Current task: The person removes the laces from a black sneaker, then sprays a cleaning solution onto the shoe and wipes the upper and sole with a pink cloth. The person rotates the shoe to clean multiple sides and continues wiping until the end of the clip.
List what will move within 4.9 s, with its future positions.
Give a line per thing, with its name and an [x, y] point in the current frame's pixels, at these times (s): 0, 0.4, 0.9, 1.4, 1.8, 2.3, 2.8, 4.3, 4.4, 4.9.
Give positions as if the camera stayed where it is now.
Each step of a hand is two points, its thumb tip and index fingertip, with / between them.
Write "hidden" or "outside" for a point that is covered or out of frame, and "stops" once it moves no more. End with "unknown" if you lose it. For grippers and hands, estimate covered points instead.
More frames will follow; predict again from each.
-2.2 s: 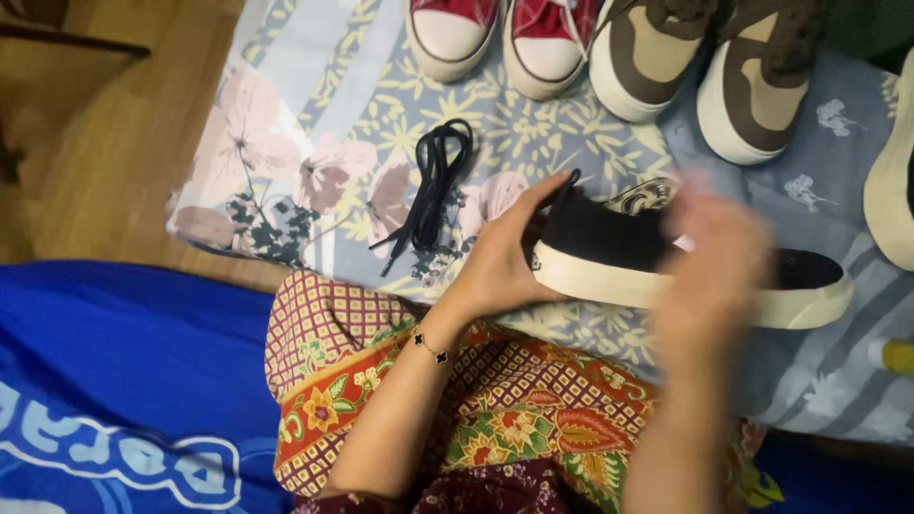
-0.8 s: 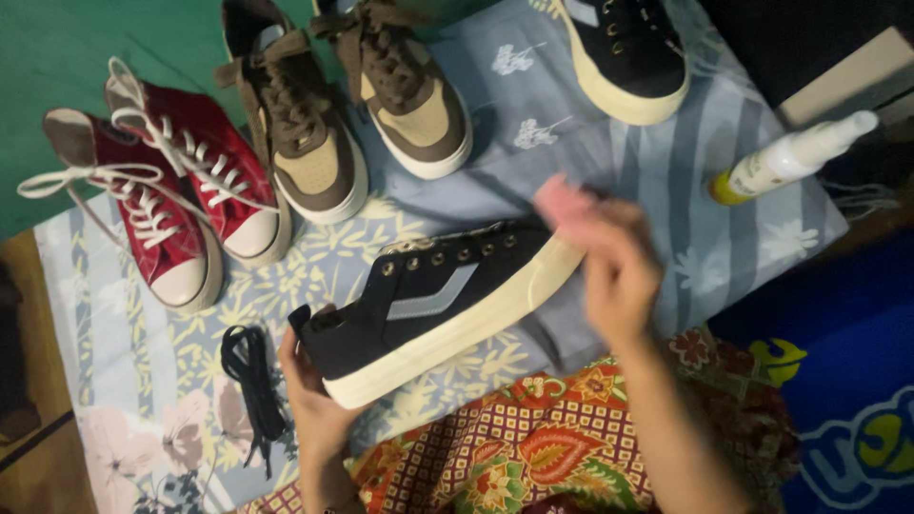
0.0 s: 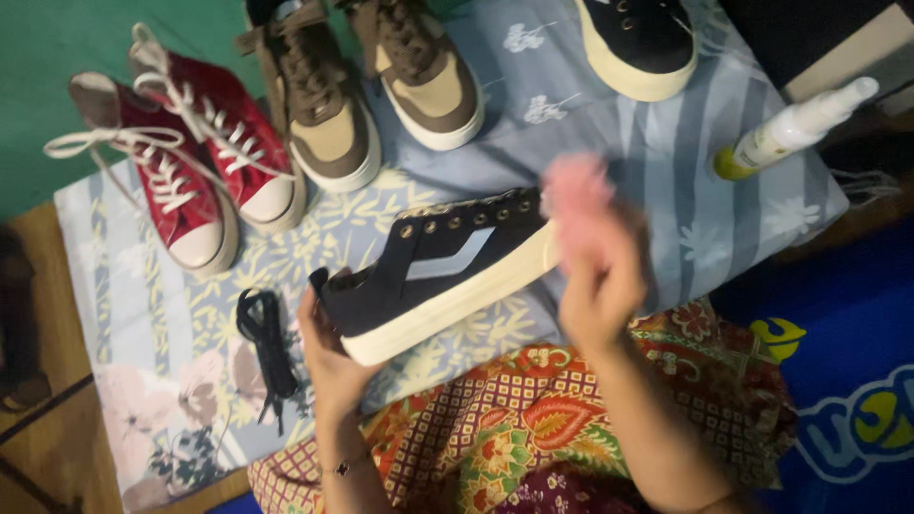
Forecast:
black sneaker with cream sole: [443, 271] [454, 269] [439, 276] [445, 278] [439, 278] [443, 268] [447, 271] [425, 267] [427, 261] [406, 271]
pink cloth: [577, 203] [513, 235] [506, 257] [451, 268] [418, 282] [402, 291] [440, 240] [425, 251] [336, 293] [366, 283]
left hand: [402, 343]/[317, 282] [404, 350]/[320, 280] [392, 352]/[302, 284] [387, 352]/[306, 282] [386, 346]/[304, 283] [387, 345]/[306, 280] [392, 345]/[309, 277] [376, 353]/[297, 269] stops
right hand: [564, 237]/[561, 211] [513, 260]/[499, 238] [485, 284]/[503, 246] [453, 282]/[433, 275] [443, 298]/[420, 290] [437, 309]/[413, 304] [485, 270]/[449, 249] [426, 260]/[421, 255] [350, 314]/[340, 308] [372, 283]/[363, 281]

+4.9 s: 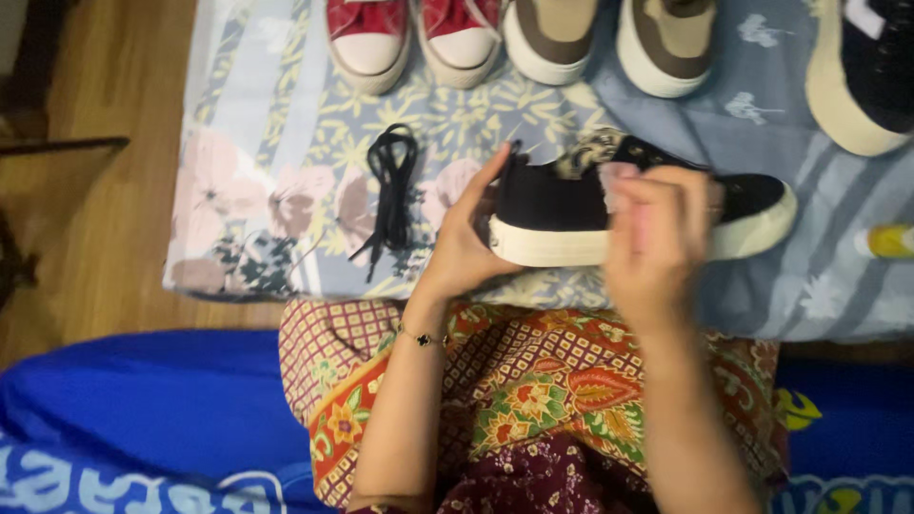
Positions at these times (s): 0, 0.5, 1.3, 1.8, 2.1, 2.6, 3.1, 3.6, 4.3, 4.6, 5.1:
black sneaker with cream sole: [636, 203] [646, 206] [779, 195] [835, 213] [823, 211] [840, 176] [839, 212] [908, 202] [896, 210] [894, 174] [742, 202]
pink cloth: [623, 193] [521, 199] [783, 245] outside outside [871, 278] outside outside outside [859, 280] [758, 237]
left hand: [539, 264]/[505, 151] [541, 264]/[508, 158] [727, 277]/[735, 125] [794, 283]/[843, 135] [778, 280]/[819, 128] [782, 279]/[823, 115] [777, 285]/[837, 128] [864, 287]/outside [869, 282]/[892, 126] [862, 252]/[815, 86] [680, 284]/[673, 127]
right hand: [625, 196]/[626, 188] [535, 207]/[524, 197] [776, 257]/[812, 245] outside outside [897, 258]/outside outside outside outside [846, 291]/[888, 285] [759, 230]/[780, 227]

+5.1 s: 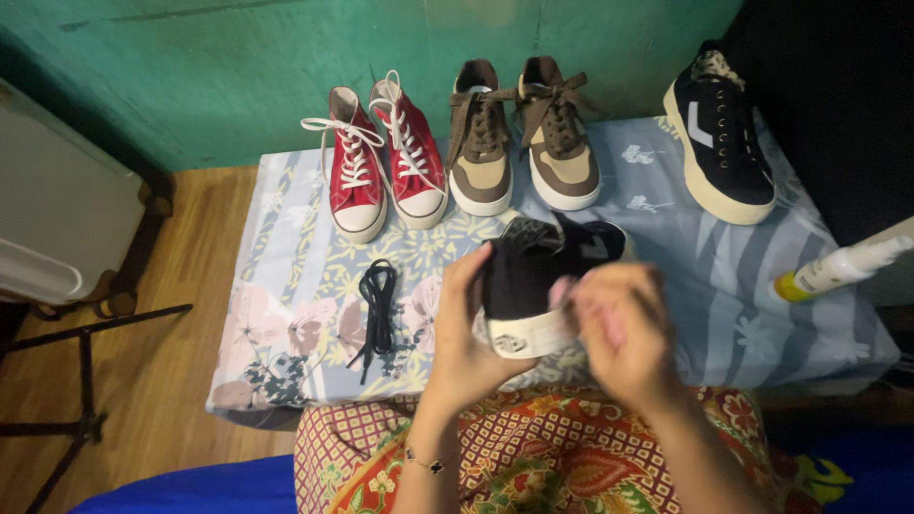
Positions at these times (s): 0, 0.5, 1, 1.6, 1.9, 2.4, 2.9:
black sneaker with cream sole: [550, 281] [528, 297] [538, 314] [586, 320] [576, 322] [575, 320] [521, 299]
pink cloth: [583, 304] [542, 274] [583, 267] [551, 312] [566, 331] [673, 349] [589, 384]
left hand: [546, 346]/[484, 246] [502, 368]/[436, 266] [503, 380]/[459, 287] [522, 332]/[521, 307] [519, 319]/[513, 312] [552, 320]/[544, 306] [499, 276]/[506, 255]
right hand: [585, 300]/[587, 294] [555, 284]/[552, 285] [551, 290]/[544, 257] [531, 314]/[550, 289] [566, 337]/[563, 320] [656, 339]/[668, 317] [575, 380]/[590, 344]

